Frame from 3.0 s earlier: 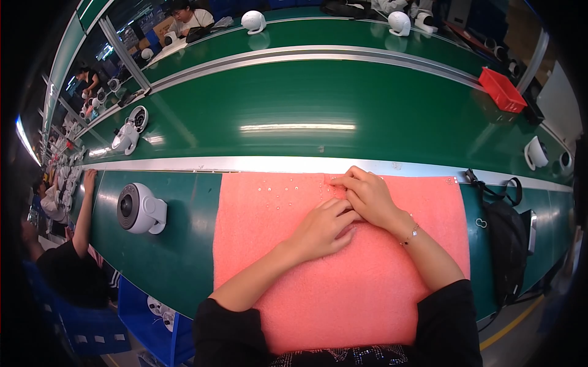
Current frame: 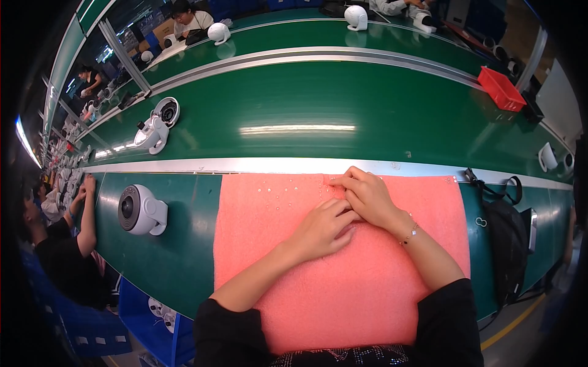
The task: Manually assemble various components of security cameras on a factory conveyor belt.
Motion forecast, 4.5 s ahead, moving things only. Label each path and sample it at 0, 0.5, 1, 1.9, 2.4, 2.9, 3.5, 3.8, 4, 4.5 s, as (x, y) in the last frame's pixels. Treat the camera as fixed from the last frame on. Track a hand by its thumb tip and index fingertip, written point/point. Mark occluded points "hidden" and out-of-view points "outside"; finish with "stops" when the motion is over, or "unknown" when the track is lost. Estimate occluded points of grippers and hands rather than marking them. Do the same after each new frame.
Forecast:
white dome security camera with black face: (157, 127) (157, 127) (157, 127) (157, 127) (157, 127) (157, 127) (157, 127) (157, 127) (157, 127) (226, 110)

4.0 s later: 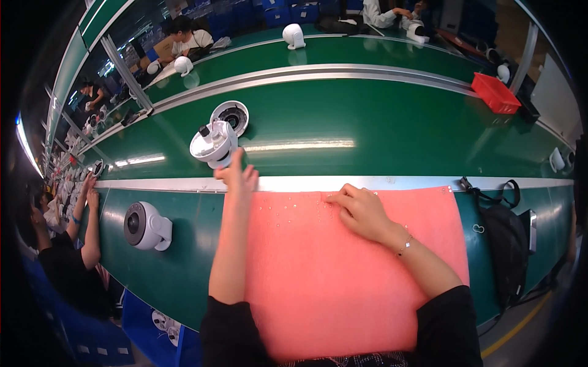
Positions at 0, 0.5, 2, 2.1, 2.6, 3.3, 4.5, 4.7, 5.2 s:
white dome security camera with black face: (219, 137) (226, 135) (315, 290) (315, 290) (301, 288) (300, 287) (303, 287) stops
left hand: (241, 152)/(223, 164) (210, 148)/(216, 152) (287, 241)/(281, 244) (279, 291)/(270, 279) (303, 319)/(279, 272) (295, 302)/(260, 298) (290, 302)/(256, 293) stops
right hand: (342, 210)/(329, 202) (346, 210)/(329, 201) (357, 310)/(358, 279) (353, 312)/(356, 282) (335, 288)/(355, 270) (330, 263)/(351, 252) (320, 313)/(297, 290) (319, 313)/(299, 286) (332, 317)/(299, 263)

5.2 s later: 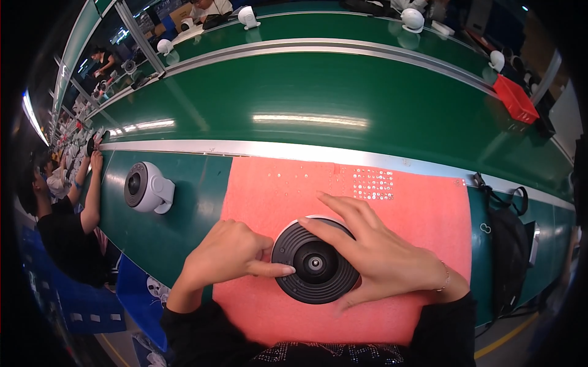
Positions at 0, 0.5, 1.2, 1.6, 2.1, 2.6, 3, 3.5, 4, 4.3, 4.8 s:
white dome security camera with black face: (315, 260) (317, 260) (371, 245) (537, 230) (514, 190) (465, 138) (439, 119) (450, 118) stops
left hand: (292, 274)/(256, 261) (292, 273)/(256, 261) (305, 277)/(285, 199) (320, 270)/(304, 185) (271, 181)/(300, 151) (307, 118)/(332, 111) (368, 197)/(373, 177) (370, 211)/(374, 195) (370, 213)/(371, 202) stops
right hand: (334, 298)/(308, 234) (343, 299)/(308, 232) (328, 267)/(331, 193) (333, 259)/(354, 184) (332, 234)/(368, 136) (367, 170)/(400, 114) (427, 118)/(421, 128) (360, 178)/(355, 176) (361, 182)/(355, 182) stops

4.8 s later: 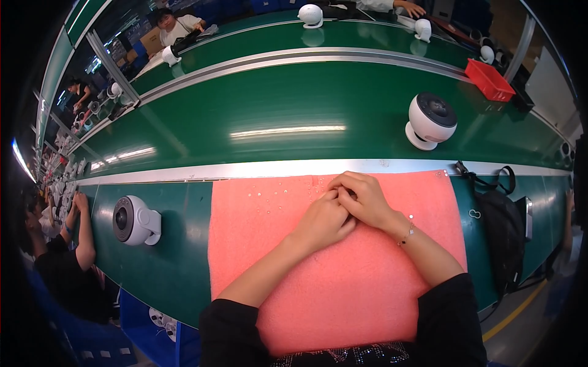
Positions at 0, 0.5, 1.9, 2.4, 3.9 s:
right hand: (341, 191)/(333, 189) (343, 189)/(339, 186) (347, 184)/(345, 185) stops

